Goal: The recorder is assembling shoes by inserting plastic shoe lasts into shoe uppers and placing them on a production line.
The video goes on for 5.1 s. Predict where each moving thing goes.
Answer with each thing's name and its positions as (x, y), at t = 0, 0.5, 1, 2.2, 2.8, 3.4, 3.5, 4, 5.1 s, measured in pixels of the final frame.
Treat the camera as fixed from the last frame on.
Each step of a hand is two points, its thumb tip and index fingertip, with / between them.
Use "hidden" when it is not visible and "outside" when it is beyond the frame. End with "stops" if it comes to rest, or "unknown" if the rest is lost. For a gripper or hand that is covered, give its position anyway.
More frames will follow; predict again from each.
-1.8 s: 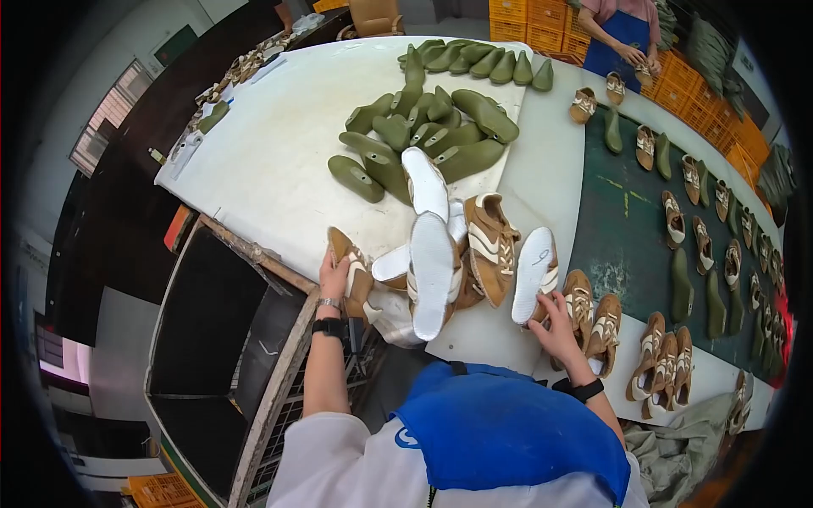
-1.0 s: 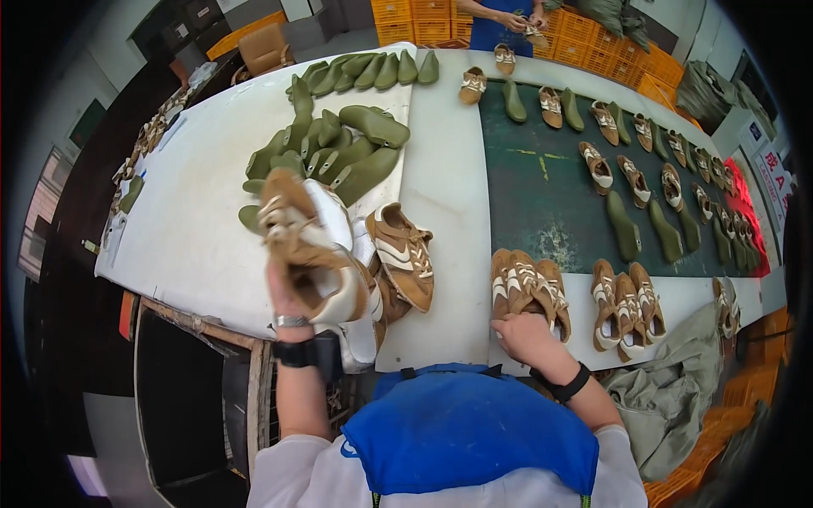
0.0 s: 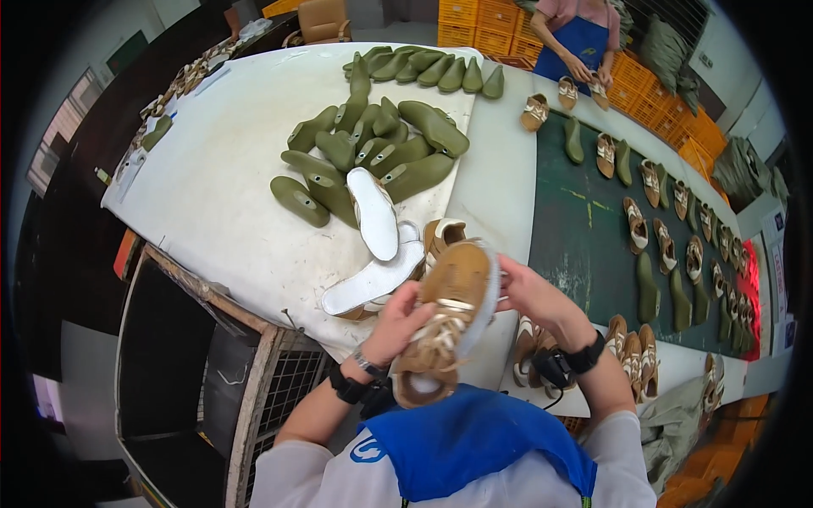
brown shoe upper with white stripes: (442, 320) (450, 277) (450, 277) (442, 277) (482, 249) (476, 306) stops
brown shoe upper with white stripes: (481, 302) (515, 204) (494, 199) (496, 82) stops
brown shoe upper with white stripes: (372, 212) (373, 215) (411, 136) (379, 282) (412, 267) (472, 290) (481, 293) (501, 310) (501, 310)
brown shoe upper with white stripes: (371, 281) (371, 281) (371, 281) (371, 281) (371, 281) (371, 281) (371, 281) (346, 228) (488, 127)
brown shoe upper with white stripes: (408, 237) (408, 237) (408, 237) (408, 237) (408, 237) (408, 237) (408, 237) (408, 237) (445, 197)
left hand: (432, 306)/(436, 291) (359, 222)/(381, 204) (391, 117)/(400, 122) (361, 268)/(371, 270) (388, 248)/(403, 247) (433, 292)/(431, 275) (429, 291)/(424, 268) (334, 241)/(345, 229) (383, 240)/(377, 214)
right hand: (496, 279)/(474, 260) (530, 179)/(536, 181) (497, 209)/(515, 185) (427, 264)/(426, 237) (509, 285)/(486, 278) (480, 288)/(480, 268) (488, 288)/(488, 268) (465, 283)/(465, 251) (452, 219)/(462, 212)

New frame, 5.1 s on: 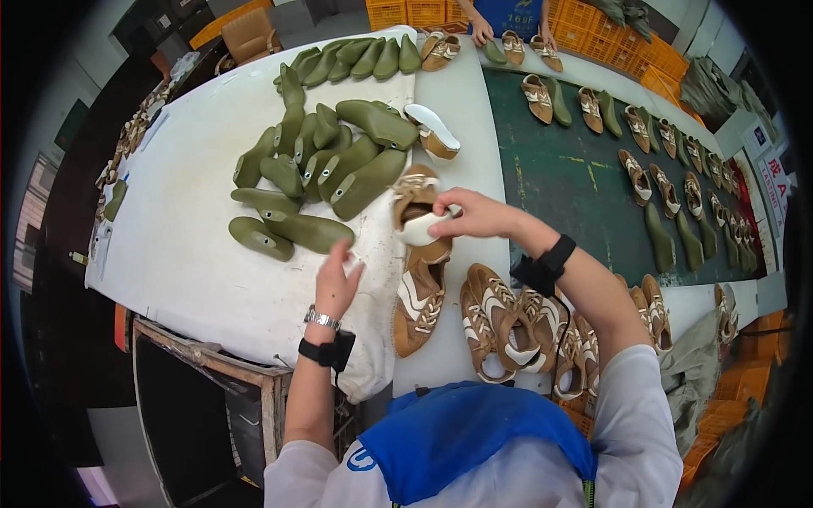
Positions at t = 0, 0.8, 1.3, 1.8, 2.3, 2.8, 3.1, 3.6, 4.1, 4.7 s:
brown shoe upper with white stripes: (419, 204) (454, 163) stops
brown shoe upper with white stripes: (419, 298) (393, 235) (430, 113) (437, 122) stops
green plastic shoe last: (368, 183) (368, 183) (368, 183) (405, 181) (533, 229) (640, 224) (634, 222) (625, 217) (617, 210) (621, 208)
green plastic shoe last: (347, 166) (347, 166) (347, 166) (347, 166) (359, 204) (516, 184) (543, 205) (550, 207) (556, 211) (563, 209)
left hand: (361, 268)/(347, 241) (307, 251)/(326, 246) (347, 248)/(341, 234) (376, 205)/(375, 199) (343, 213)/(334, 211) (492, 192)/(478, 187) (526, 227)/(522, 195) (526, 231)/(521, 200) (531, 238)/(522, 205) (535, 235)/(525, 205)
right hand: (432, 234)/(443, 221) (441, 246)/(445, 232) (441, 140)/(443, 115) (398, 211)/(404, 182) (548, 218)/(553, 234) (633, 242)/(640, 223) (625, 243)/(631, 224) (617, 242)/(620, 220) (612, 238)/(610, 212) (620, 231)/(617, 210)

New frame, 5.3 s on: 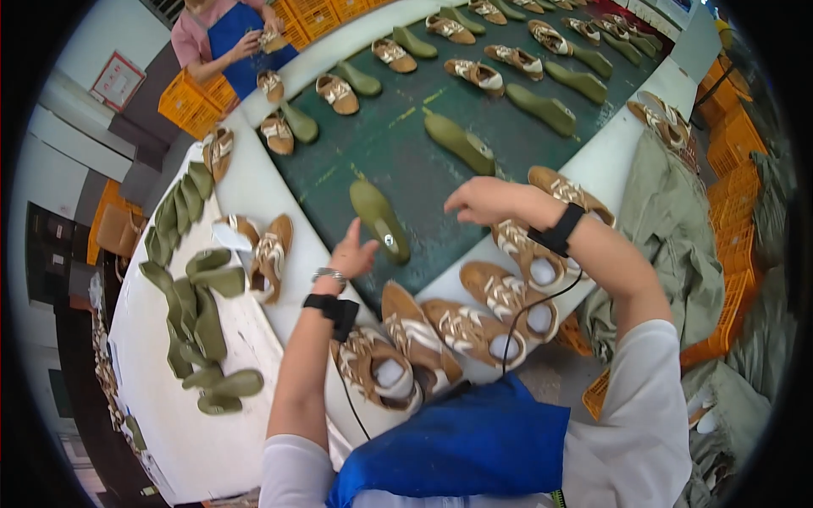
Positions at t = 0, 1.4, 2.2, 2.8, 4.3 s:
brown shoe upper with white stripes: (362, 375) (362, 375) (362, 375) (362, 375) (308, 377)
brown shoe upper with white stripes: (419, 333) (419, 333) (419, 333) hidden (374, 342)
brown shoe upper with white stripes: (380, 366) (411, 366) (405, 375) (410, 352) (423, 125)
left hand: (374, 247)/(356, 225) (398, 371)/(394, 359) (361, 370)/(361, 363) (387, 390)/(396, 393) (316, 376)/(296, 364)
right hand: (468, 217)/(450, 207) (422, 409)/(420, 397) (439, 395)/(430, 403) (445, 350)/(448, 349) (406, 360)/(380, 331)

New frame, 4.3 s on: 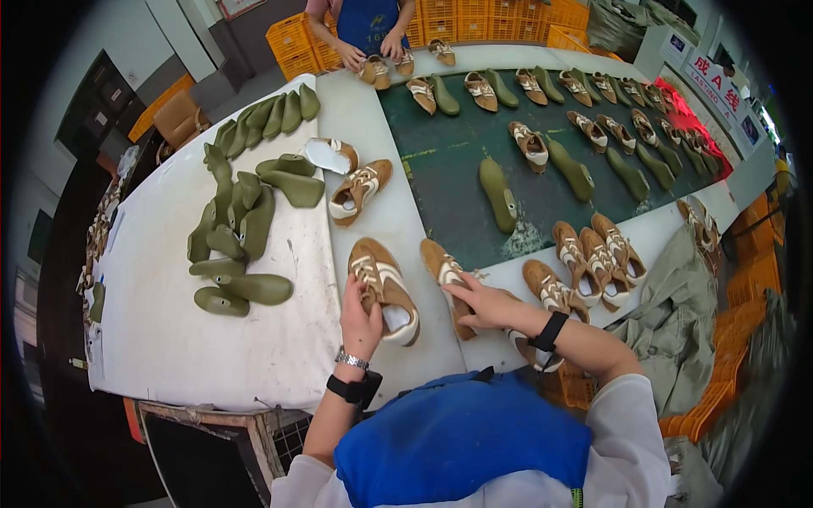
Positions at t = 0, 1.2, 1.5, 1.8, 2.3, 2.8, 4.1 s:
brown shoe upper with white stripes: (382, 290) (407, 291) (419, 275) (406, 244) (469, 168) (478, 150) (478, 150)
brown shoe upper with white stripes: (450, 286) (433, 244) (433, 244) (433, 244) (433, 244) (439, 263) (409, 290)
left hand: (372, 302)/(362, 280) (375, 297)/(378, 272) (392, 310)/(406, 305) (391, 272)/(402, 257) (396, 300)/(396, 282) (430, 319)/(418, 300) (394, 288)/(392, 278)
right hand: (462, 319)/(449, 284) (427, 307)/(415, 308) (450, 271)/(450, 246) (432, 307)/(428, 286) (483, 187)/(477, 173) (469, 342)/(460, 331) (432, 289)/(415, 281)

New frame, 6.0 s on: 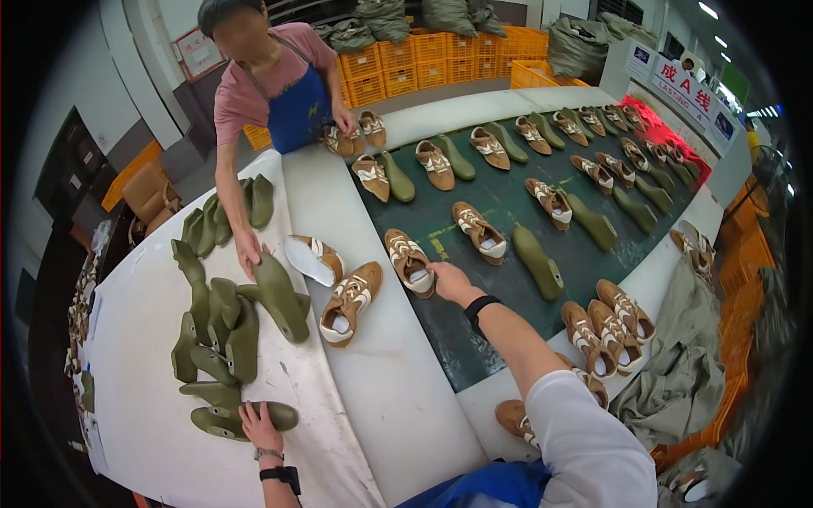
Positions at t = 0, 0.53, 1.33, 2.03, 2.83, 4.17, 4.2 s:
brown shoe upper with white stripes: (409, 262) (428, 246) stops
green plastic shoe last: (264, 417) (279, 432) (471, 304) (489, 299) (554, 255) stops
green plastic shoe last: (281, 302) (281, 302) (281, 302) (368, 390) (458, 468) stops
left hand: (266, 428)/(260, 402) (298, 444)/(297, 421) (465, 384)/(459, 363) (374, 412)/(364, 391) (502, 426)/(498, 403) (498, 435)/(507, 431) (498, 432)/(508, 426)
right hand: (439, 281)/(429, 269) (444, 338)/(434, 337) (481, 295)/(470, 307) (511, 336)/(502, 312) (513, 429)/(518, 412) (545, 416)/(550, 403) (537, 420)/(542, 405)

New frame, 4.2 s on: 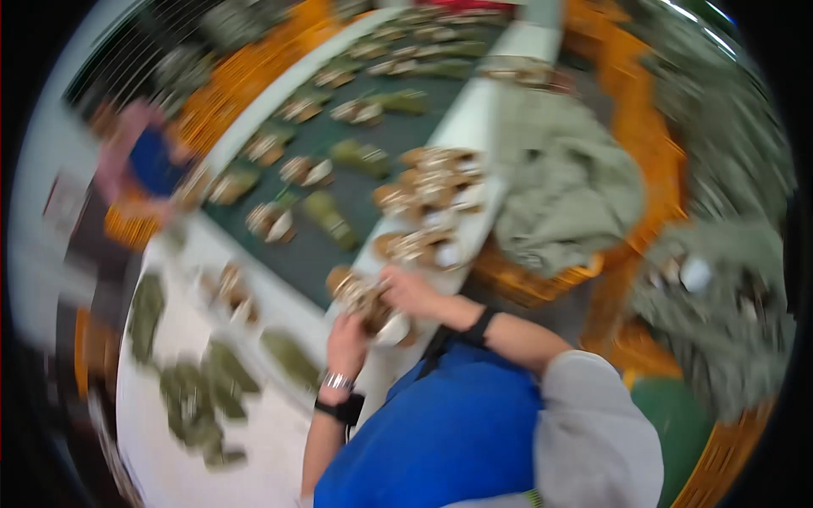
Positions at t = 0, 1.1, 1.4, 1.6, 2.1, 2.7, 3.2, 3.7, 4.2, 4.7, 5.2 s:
brown shoe upper with white stripes: (368, 305) hidden hidden hidden hidden hidden (376, 282) (376, 282) (376, 282) (376, 282) hidden
brown shoe upper with white stripes: hidden (694, 262) (680, 245) (664, 227) (671, 229) (674, 308) (496, 243) (324, 308) (298, 333) (287, 337) (171, 312)
bunch of brown shoe uppers: hidden (655, 262) (643, 260) (636, 261) (648, 261) (647, 271) (416, 240) (336, 368) (358, 363) stops
left hand: (360, 328)/(363, 318) (589, 297)/(591, 288) (634, 249)/(626, 255) (635, 233)/(632, 244) (653, 236)/(652, 245) (630, 300)/(634, 272) (470, 334)/(404, 283) (345, 378)/(303, 392) (299, 369)/(286, 359) (247, 367)/(264, 352) (287, 401)/(282, 399)
right hand: (386, 297)/(382, 283) (680, 271)/(683, 276) (680, 253)/(683, 269) (664, 235)/(659, 245) (668, 240)/(666, 246) (652, 308)/(650, 300) (486, 296)/(469, 274) (340, 322)/(341, 325) (321, 321)/(325, 320) (327, 349)/(307, 325) (220, 308)/(223, 286)

